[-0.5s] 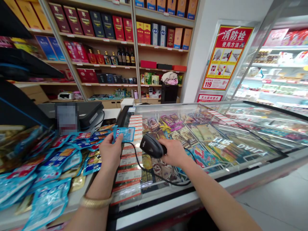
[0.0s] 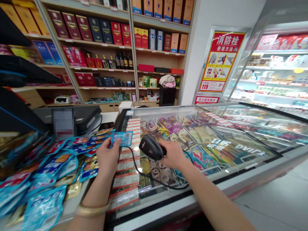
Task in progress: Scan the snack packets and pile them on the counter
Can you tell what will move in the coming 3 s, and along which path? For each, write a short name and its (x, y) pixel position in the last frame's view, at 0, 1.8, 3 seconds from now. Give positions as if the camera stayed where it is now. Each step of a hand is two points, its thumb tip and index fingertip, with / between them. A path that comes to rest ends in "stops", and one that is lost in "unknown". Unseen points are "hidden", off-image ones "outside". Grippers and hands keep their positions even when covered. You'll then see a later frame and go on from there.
black handheld barcode scanner: (152, 148) (170, 134) (152, 161)
blue snack packet: (44, 209) (44, 209) (107, 157)
right hand: (160, 155)/(155, 147) (170, 143)/(169, 132) (158, 171)/(157, 166)

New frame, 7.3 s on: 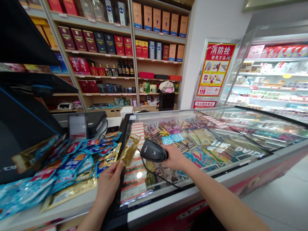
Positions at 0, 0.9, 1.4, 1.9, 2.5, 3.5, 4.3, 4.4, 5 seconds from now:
black handheld barcode scanner: (154, 151) (237, 130) (231, 133) (214, 132) (164, 142) (150, 151) (151, 150) (158, 143) (201, 130)
gold snack packet: (129, 150) (168, 138) (171, 143) stops
blue snack packet: hidden hidden hidden hidden hidden (124, 149) (128, 148) (128, 148) (162, 139)
left hand: (124, 163)/(125, 162) (162, 141)/(163, 146) (164, 145)/(166, 145) (112, 147)/(112, 140) (91, 154)/(96, 154) (117, 145)/(119, 144) (120, 145)/(122, 142) (121, 143)/(122, 141) (155, 137)/(155, 136)
right hand: (158, 162)/(156, 156) (230, 138)/(232, 144) (225, 140)/(229, 145) (210, 141)/(213, 141) (163, 151)/(164, 150) (157, 157)/(152, 152) (159, 157)/(154, 150) (166, 150)/(161, 143) (202, 137)/(202, 133)

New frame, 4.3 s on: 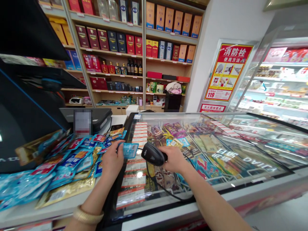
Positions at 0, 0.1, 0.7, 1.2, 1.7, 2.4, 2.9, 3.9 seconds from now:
black handheld barcode scanner: (154, 154) (162, 147) (209, 137) (209, 138) (190, 134) (174, 140) (172, 144) (163, 152)
blue snack packet: (129, 150) (129, 150) (166, 143) (165, 147) stops
gold snack packet: (38, 148) (38, 148) (38, 148) (38, 148) (35, 149) (92, 137) (123, 131) (141, 133)
left hand: (122, 145)/(124, 142) (123, 143)/(124, 141) (158, 140)/(159, 138) (143, 141)/(145, 136) (24, 154)/(11, 155) unknown
right hand: (161, 162)/(157, 154) (169, 155)/(164, 147) (209, 145)/(210, 140) (209, 145)/(210, 141) (190, 142)/(190, 139) (176, 148)/(174, 143) (174, 152)/(172, 149) (168, 161)/(167, 157)

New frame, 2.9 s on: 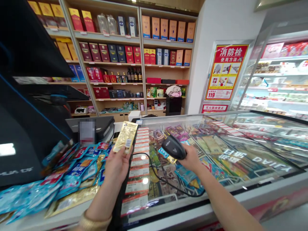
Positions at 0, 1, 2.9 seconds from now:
black handheld barcode scanner: (174, 148) (165, 157) hidden
gold snack packet: (125, 138) (143, 138) (164, 148)
left hand: (124, 147)/(121, 142) (141, 146)/(139, 145) (70, 150)/(57, 142)
right hand: (176, 156)/(174, 153) (171, 165)/(170, 161) unknown

